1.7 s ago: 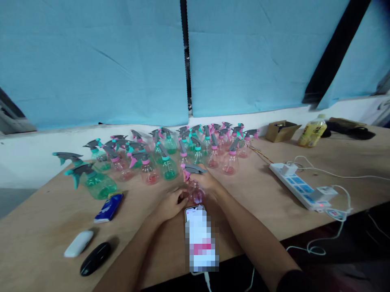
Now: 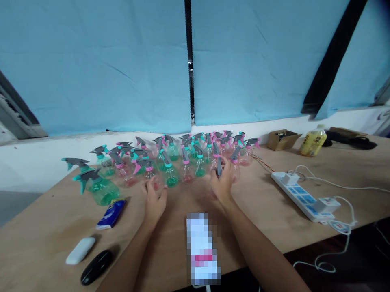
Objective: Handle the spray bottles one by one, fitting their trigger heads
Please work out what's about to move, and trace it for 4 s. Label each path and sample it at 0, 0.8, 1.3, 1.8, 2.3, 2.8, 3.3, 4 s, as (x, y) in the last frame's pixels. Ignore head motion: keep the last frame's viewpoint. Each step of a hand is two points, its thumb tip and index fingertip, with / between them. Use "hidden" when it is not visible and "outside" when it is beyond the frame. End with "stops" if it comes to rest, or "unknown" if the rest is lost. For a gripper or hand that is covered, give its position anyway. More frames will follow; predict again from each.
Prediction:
pink spray bottle with grey trigger head: (218, 178) (241, 178) stops
pink spray bottle with grey trigger head: (152, 178) (150, 179) (150, 180) (161, 183) (192, 193) (199, 195) stops
right hand: (216, 170)/(221, 157) (242, 165)/(243, 158) (216, 176)/(211, 168) (198, 184)/(192, 181) (190, 187)/(190, 186) (195, 187)/(187, 184) (195, 185)/(188, 186) (195, 184)/(190, 183)

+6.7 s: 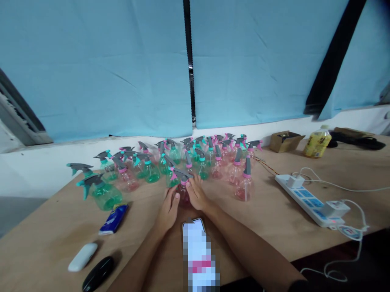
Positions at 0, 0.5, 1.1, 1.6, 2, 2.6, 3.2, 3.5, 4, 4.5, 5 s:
pink spray bottle with grey trigger head: (183, 187) (158, 187) (150, 187) (145, 186) stops
green spray bottle with grey trigger head: (172, 175) (172, 175) (172, 175) (172, 175) (173, 176) (179, 186) (193, 197) stops
left hand: (177, 194)/(179, 185) (167, 189)/(152, 185) (177, 198)/(172, 190) (171, 190)/(165, 183) (175, 185)/(163, 172) (183, 200)/(176, 186) (190, 210)/(184, 198) (180, 196)/(180, 206) stops
right hand: (188, 183)/(183, 180) (185, 187)/(176, 181) (197, 177)/(191, 183) (196, 178)/(190, 184) (197, 177)/(190, 185) (194, 181)/(188, 179) (185, 187)/(177, 179) (187, 190)/(178, 186) (187, 190)/(179, 185) (186, 190)/(181, 189) (185, 189)/(179, 185)

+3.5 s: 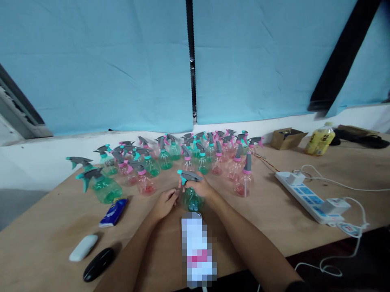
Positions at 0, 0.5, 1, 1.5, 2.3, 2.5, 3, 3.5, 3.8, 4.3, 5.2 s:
green spray bottle with grey trigger head: (192, 195) (190, 194) (190, 195) (189, 194) (189, 191) (187, 187) (174, 179) (172, 176) (170, 173) stops
left hand: (179, 192)/(179, 201) (180, 192)/(180, 200) (179, 192)/(180, 200) (179, 193)/(180, 201) (179, 192)/(178, 200) (178, 190)/(177, 200) (177, 189)/(170, 197) (175, 187)/(176, 189) (176, 188)/(175, 182) stops
right hand: (186, 185)/(177, 181) (185, 185)/(178, 181) (185, 185)/(180, 184) (184, 184)/(177, 181) (183, 178)/(183, 168) (182, 181)/(184, 169) (180, 185)/(179, 171) (188, 185)/(181, 173) (190, 184)/(185, 172) (191, 185)/(185, 174) (185, 174)/(193, 160)

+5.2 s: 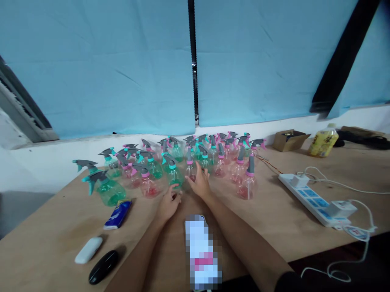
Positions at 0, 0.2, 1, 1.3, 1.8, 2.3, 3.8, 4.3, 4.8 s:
pink spray bottle with grey trigger head: (191, 168) (191, 169) (201, 177) (202, 188) (201, 192) (200, 192) (198, 191) (194, 183) (195, 176)
left hand: (181, 192)/(180, 186) (181, 192)/(180, 186) (181, 192)/(180, 185) (182, 192)/(181, 188) (184, 194)/(185, 195) (185, 197)/(187, 197) (186, 198)/(187, 197) (185, 197)/(186, 194) (186, 197)/(185, 192)
right hand: (188, 177)/(196, 162) (190, 178)/(197, 162) (196, 173)/(202, 159) (193, 178)/(186, 173) (194, 183)/(190, 183) (194, 183)/(190, 183) (191, 182)/(186, 181) (191, 182)/(193, 168) (194, 181)/(197, 168)

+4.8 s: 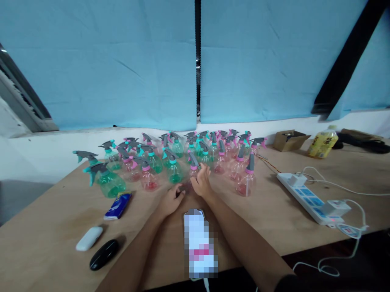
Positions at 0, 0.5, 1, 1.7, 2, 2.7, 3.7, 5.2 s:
pink spray bottle with grey trigger head: (194, 171) (195, 165) (190, 162) stops
green spray bottle with grey trigger head: (205, 157) (205, 157) (205, 157) (205, 157) (205, 157) (205, 157) (210, 164) (197, 189)
right hand: (194, 177)/(197, 164) (194, 175)/(195, 166) (195, 174)/(192, 170) (200, 170)/(200, 163) (197, 171)/(198, 165) (199, 170)/(198, 165) (205, 167)/(215, 157) (190, 180)/(187, 181)

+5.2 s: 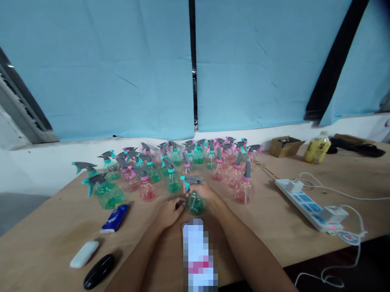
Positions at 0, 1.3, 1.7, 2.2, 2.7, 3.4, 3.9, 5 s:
green spray bottle with grey trigger head: (195, 199) (195, 198) (195, 196) (201, 181) (205, 174) (203, 171) stops
right hand: (189, 189)/(186, 190) (190, 187)/(186, 187) (188, 184)/(185, 178) (196, 179)/(205, 169) (201, 176)/(209, 168) (204, 179)/(208, 168) (211, 174)/(215, 163) (212, 173)/(215, 162)

